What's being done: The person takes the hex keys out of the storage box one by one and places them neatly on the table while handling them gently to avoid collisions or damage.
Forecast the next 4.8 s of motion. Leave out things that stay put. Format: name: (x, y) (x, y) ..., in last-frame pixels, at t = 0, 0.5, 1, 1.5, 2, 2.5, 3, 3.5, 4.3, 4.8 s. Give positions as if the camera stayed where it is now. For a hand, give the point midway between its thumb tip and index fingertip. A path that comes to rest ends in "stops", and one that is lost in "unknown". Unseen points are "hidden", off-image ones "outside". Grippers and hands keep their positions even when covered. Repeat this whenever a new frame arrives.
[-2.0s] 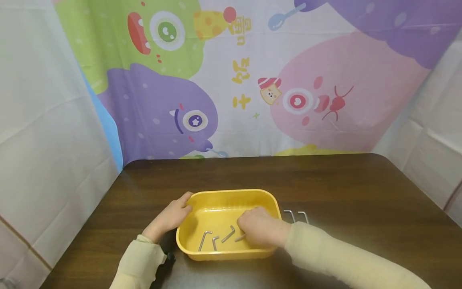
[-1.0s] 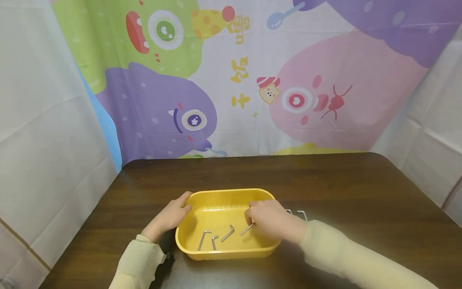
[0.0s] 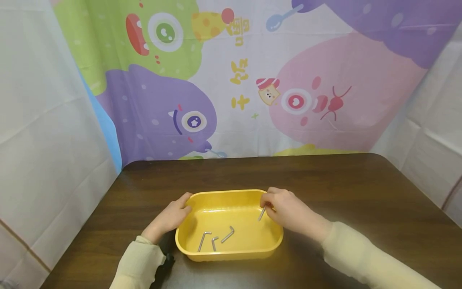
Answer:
silver hex key: (263, 212) (270, 202) (282, 198) (296, 199) (305, 204) (311, 210) (318, 218) stops
right hand: (262, 204) (267, 197) (278, 194) (291, 196) (301, 201) (306, 205) (309, 209) stops

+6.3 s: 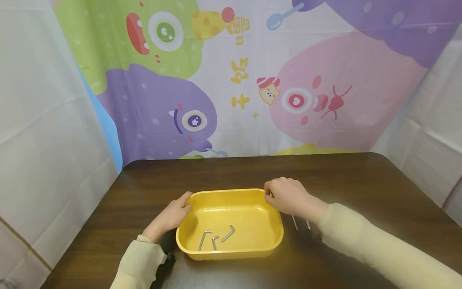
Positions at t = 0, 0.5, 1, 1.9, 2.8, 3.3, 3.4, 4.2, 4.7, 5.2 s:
silver hex key: (230, 234) (230, 234) (230, 234) (228, 236) (237, 241) (235, 239) (234, 238) (240, 222) (246, 210) (256, 201)
right hand: (264, 194) (249, 204) (238, 210) (232, 221) (234, 220) (231, 220) (231, 220) (241, 208) (248, 199) (259, 191)

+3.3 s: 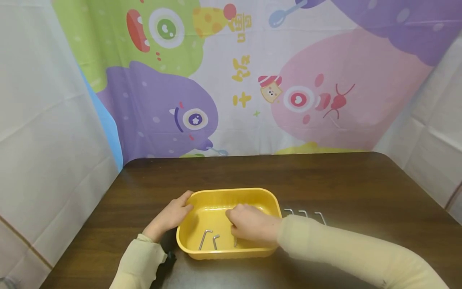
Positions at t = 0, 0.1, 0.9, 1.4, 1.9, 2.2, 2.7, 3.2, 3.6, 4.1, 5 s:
silver hex key: (235, 238) (235, 238) (241, 221) (247, 209) (258, 200) (267, 196) (282, 194) (300, 193) (311, 194) (320, 199) (334, 218)
right hand: (232, 220) (232, 219) (242, 208) (249, 199) (261, 191) (269, 188) (283, 186) (298, 185) (308, 185) (313, 188) (320, 204)

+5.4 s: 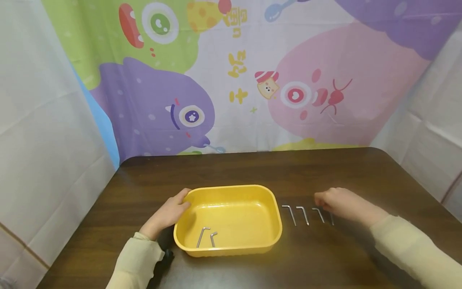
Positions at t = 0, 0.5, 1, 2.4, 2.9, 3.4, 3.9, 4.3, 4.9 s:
right hand: (315, 203) (313, 202) (312, 203) (288, 193) (274, 194) (257, 197) (238, 207) (224, 216) (212, 231)

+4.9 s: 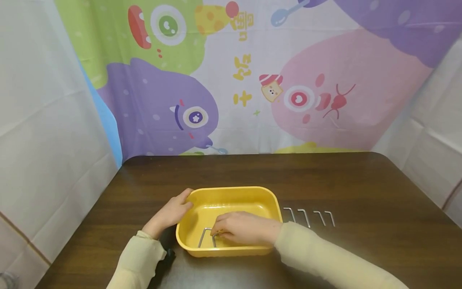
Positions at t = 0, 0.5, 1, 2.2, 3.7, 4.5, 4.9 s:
silver hex key: (214, 240) (215, 241) (218, 241) (225, 239) (240, 221) (251, 214) (260, 210)
right hand: (214, 231) (215, 234) (219, 236) (226, 230) (237, 207) (250, 202) (259, 197)

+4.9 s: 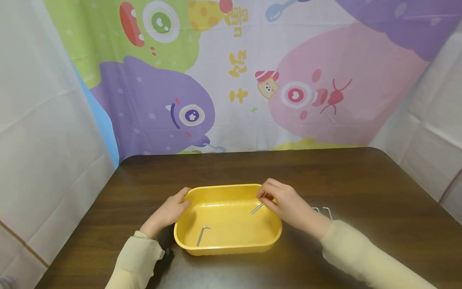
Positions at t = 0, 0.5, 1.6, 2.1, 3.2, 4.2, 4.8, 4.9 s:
silver hex key: (258, 208) (269, 203) (308, 203) (327, 209) (343, 214) (345, 214) (341, 212) (341, 212)
right hand: (256, 195) (266, 192) (297, 188) (309, 191) (325, 199) (325, 204) stops

